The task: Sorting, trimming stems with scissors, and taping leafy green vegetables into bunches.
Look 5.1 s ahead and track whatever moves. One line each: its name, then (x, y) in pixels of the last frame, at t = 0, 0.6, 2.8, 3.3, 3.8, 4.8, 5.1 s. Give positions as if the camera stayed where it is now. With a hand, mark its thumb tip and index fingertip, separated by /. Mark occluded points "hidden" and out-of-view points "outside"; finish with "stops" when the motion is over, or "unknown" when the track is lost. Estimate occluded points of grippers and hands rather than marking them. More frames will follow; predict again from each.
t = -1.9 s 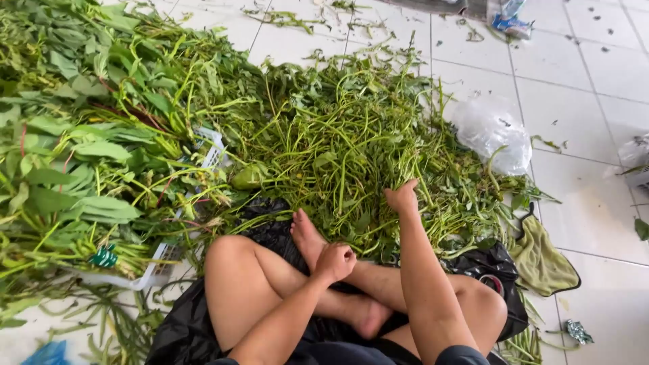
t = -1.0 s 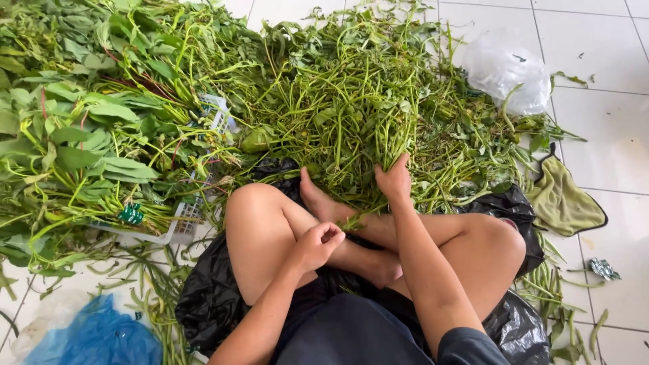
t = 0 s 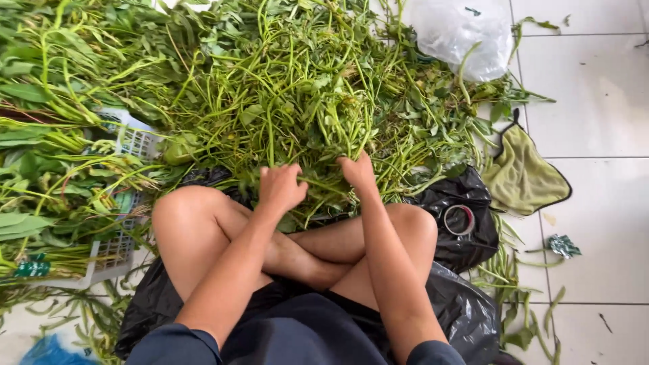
large bunch of water spinach: (345, 120) (324, 118) (324, 118) (324, 118) (324, 118) (324, 118) (337, 123)
left hand: (305, 183)/(299, 177) (289, 192)/(285, 191) (313, 215)/(308, 214) (313, 217)/(309, 217) (313, 217)/(306, 217) (314, 218)/(304, 223) (309, 192)/(304, 193)
right hand: (338, 160)/(346, 152) (309, 176)/(346, 157) unknown

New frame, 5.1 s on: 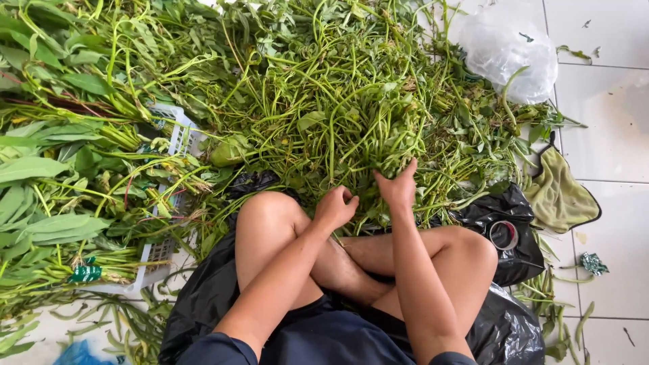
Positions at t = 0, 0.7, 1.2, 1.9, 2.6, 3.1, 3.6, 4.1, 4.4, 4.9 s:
large bunch of water spinach: (391, 132) (404, 118) (409, 83) (387, 103) (383, 119) (391, 113) (344, 114) (343, 116) (352, 123) (346, 128)
left hand: (359, 200)/(350, 200) (358, 205)/(350, 209) (361, 212)/(352, 217) (357, 206)/(351, 213) (369, 169)/(357, 142) (365, 130)/(355, 124) (351, 147)/(334, 151) (359, 154)/(335, 142) (353, 143)/(333, 144) (343, 143)/(327, 142)
right hand: (372, 173)/(412, 159) (384, 160)/(412, 153) (417, 102)/(427, 99) (388, 140)/(405, 146) (418, 177)/(415, 201) (423, 176)/(413, 188) (407, 176)/(406, 190) (406, 176)/(408, 188) (427, 178)/(420, 190) (435, 210)/(434, 210)

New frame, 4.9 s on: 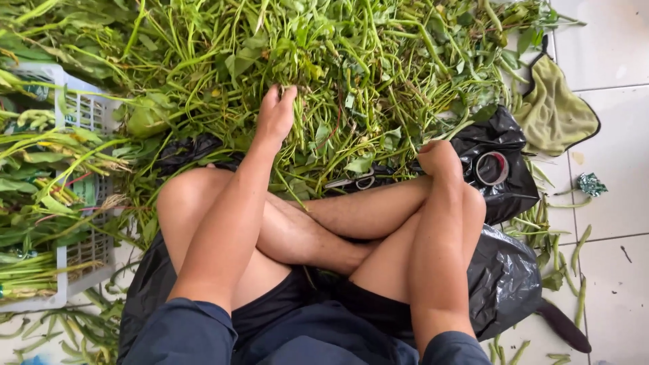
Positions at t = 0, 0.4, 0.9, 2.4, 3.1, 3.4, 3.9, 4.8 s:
large bunch of water spinach: (301, 66) (300, 67) (304, 47) (315, 59) (310, 62) (318, 67) (317, 53) (347, 44)
black-handled metal scissors: (354, 181) (351, 184) (379, 168) (333, 119) (336, 118) (348, 119) (338, 125) (365, 111)
left hand: (297, 85)/(281, 87) (298, 95)/(298, 91) (312, 84)/(307, 73) (317, 97)/(317, 88) (297, 78)/(306, 78) (304, 80)/(313, 82) (312, 89)/(320, 91) (260, 61)/(279, 73)
right hand: (420, 157)/(418, 157) (369, 176)/(360, 172) (385, 174)/(382, 151) (323, 128)/(331, 118) (324, 127)/(338, 117) (332, 105)/(339, 103) (318, 113)/(332, 104) (344, 104)/(354, 98)

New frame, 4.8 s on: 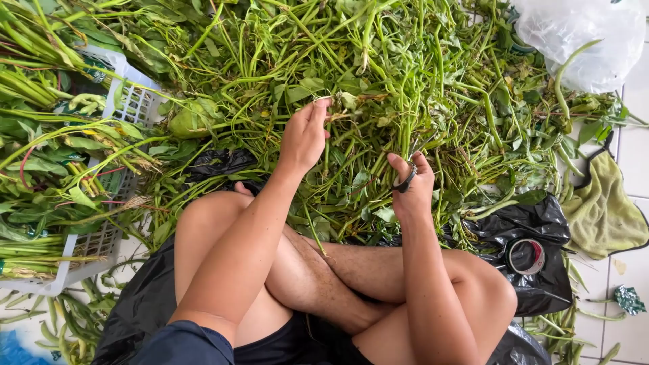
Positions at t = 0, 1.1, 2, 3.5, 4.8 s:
large bunch of water spinach: (411, 96) (356, 98) (198, 71) (325, 67) (327, 68)
black-handled metal scissors: (412, 168) (367, 183) (340, 193) (346, 238) hidden
left hand: (322, 102)/(336, 114) (383, 148)/(363, 155) (256, 63)/(268, 93) (342, 104)/(320, 106) (354, 109)/(348, 109)
right hand: (392, 156)/(403, 151) (352, 171)/(365, 163) (340, 202)/(346, 200) (351, 247)/(345, 225) (447, 172)/(475, 154)

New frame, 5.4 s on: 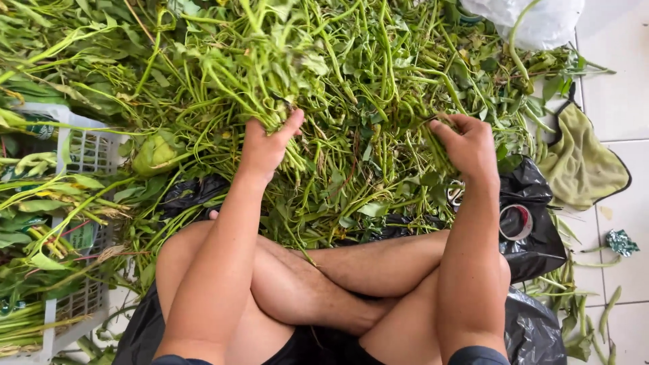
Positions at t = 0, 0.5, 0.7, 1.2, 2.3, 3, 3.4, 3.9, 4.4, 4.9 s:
large bunch of water spinach: (266, 86) (281, 91) (282, 96) (278, 108) (263, 104) (262, 103) (266, 103) (270, 101) (277, 101) (280, 102)
slim bunch of water spinach: (424, 117) (558, 75) (363, 69) (313, 94) stops
black-handled metal scissors: (455, 195) (455, 195) (455, 195) (455, 196) (421, 143) (337, 138) (332, 141) (334, 144) (335, 148) (338, 152)
left hand: (306, 112)/(298, 120) (310, 118)/(281, 129) (313, 125)/(295, 129) (310, 140)/(297, 144) (293, 125)/(289, 130) (311, 135)/(303, 136) (309, 139)/(306, 140) (311, 142)/(305, 141) (316, 148)/(310, 145) (318, 151)/(312, 149)
right hand: (433, 126)/(438, 123) (553, 105)/(551, 101) (388, 118)/(395, 118) (461, 169)/(468, 185) (431, 137)/(428, 134) (348, 132)/(348, 138) (336, 139)/(341, 138) (334, 147)/(339, 142) (330, 152)/(341, 146) (327, 154)/(345, 151)

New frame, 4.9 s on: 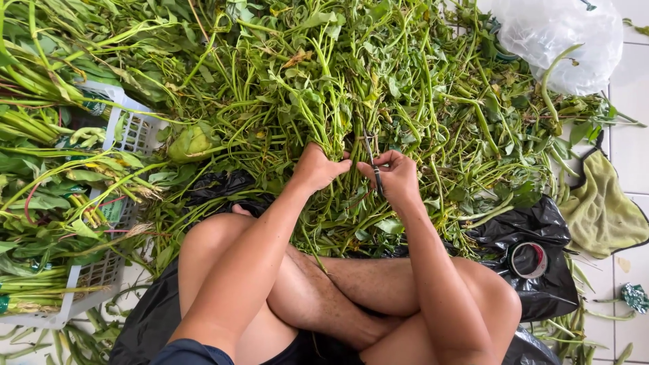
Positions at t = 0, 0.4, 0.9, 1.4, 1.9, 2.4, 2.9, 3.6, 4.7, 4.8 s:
slim bunch of water spinach: (365, 109) (365, 109) (365, 109) (365, 109) (365, 109) (365, 109) (365, 109) (362, 129) (505, 90) (567, 111)
black-handled metal scissors: (373, 167) (365, 168) (367, 169) (365, 167) (368, 169) (417, 202) (361, 217) (342, 206) stops
left hand: (352, 163)/(345, 160) (352, 145)/(344, 140) (353, 146)/(345, 133) (353, 151)/(343, 139) (353, 152)/(344, 143) (358, 159)/(350, 143) (347, 165)/(343, 149) (345, 164)/(340, 145) (351, 154)/(348, 145) (350, 151)/(345, 143)
right hand: (361, 167)/(377, 167) (357, 175)/(372, 168) (357, 176)/(372, 168) (356, 175)/(372, 169) (357, 174)/(375, 167) (393, 205)/(416, 200) (345, 231)/(362, 225) (334, 205)/(345, 209) (465, 136)/(458, 144) (480, 144)/(496, 161)

